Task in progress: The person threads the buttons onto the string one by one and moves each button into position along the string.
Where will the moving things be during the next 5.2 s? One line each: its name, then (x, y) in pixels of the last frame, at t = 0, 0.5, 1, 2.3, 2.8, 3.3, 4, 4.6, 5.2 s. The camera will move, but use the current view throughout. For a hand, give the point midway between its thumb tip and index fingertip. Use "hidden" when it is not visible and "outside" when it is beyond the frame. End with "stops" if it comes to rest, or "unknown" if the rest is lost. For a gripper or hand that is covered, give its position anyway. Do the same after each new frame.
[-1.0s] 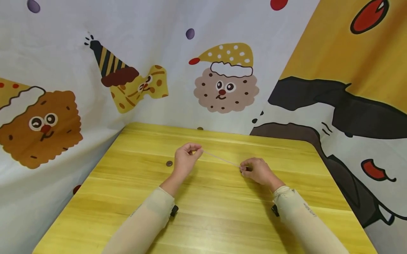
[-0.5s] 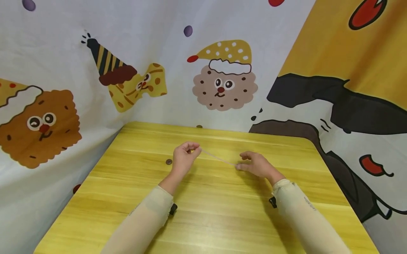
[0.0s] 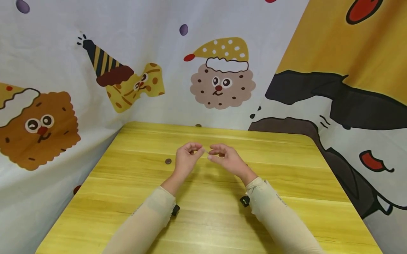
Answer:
thin pale string: (211, 155) (207, 153) hidden (226, 165) stops
dark brown round button: (168, 162) (168, 162) hidden (168, 161) (167, 160) (168, 161) (168, 161) (170, 159) (191, 155)
left hand: (204, 148) (204, 150) (178, 152) (169, 162) (169, 163) (170, 162) (170, 162) (171, 158) (192, 155)
right hand: (210, 151) (209, 154) (213, 156) (222, 154) (220, 154) stops

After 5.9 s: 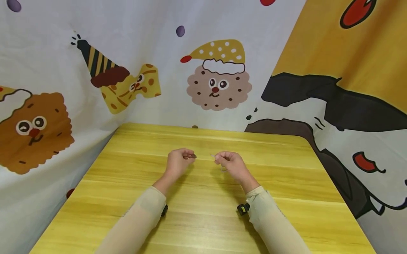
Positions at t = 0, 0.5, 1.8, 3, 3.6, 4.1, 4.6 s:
thin pale string: (222, 168) (220, 167) (212, 156) stops
dark brown round button: (193, 156) (196, 153) (205, 148) (208, 149) (208, 150) (210, 150) (208, 153)
left hand: (196, 158) (198, 155) (205, 150) (207, 151) (209, 152) (210, 152) (208, 150)

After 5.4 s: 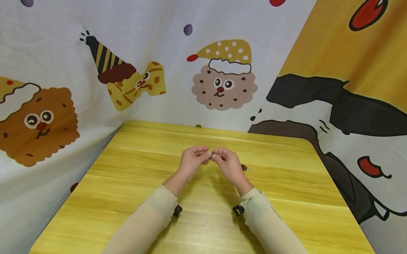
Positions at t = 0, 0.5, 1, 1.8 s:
dark brown round button: (212, 156) (210, 155) (209, 154) (221, 161)
right hand: (213, 155) (209, 156) (208, 155) (220, 163)

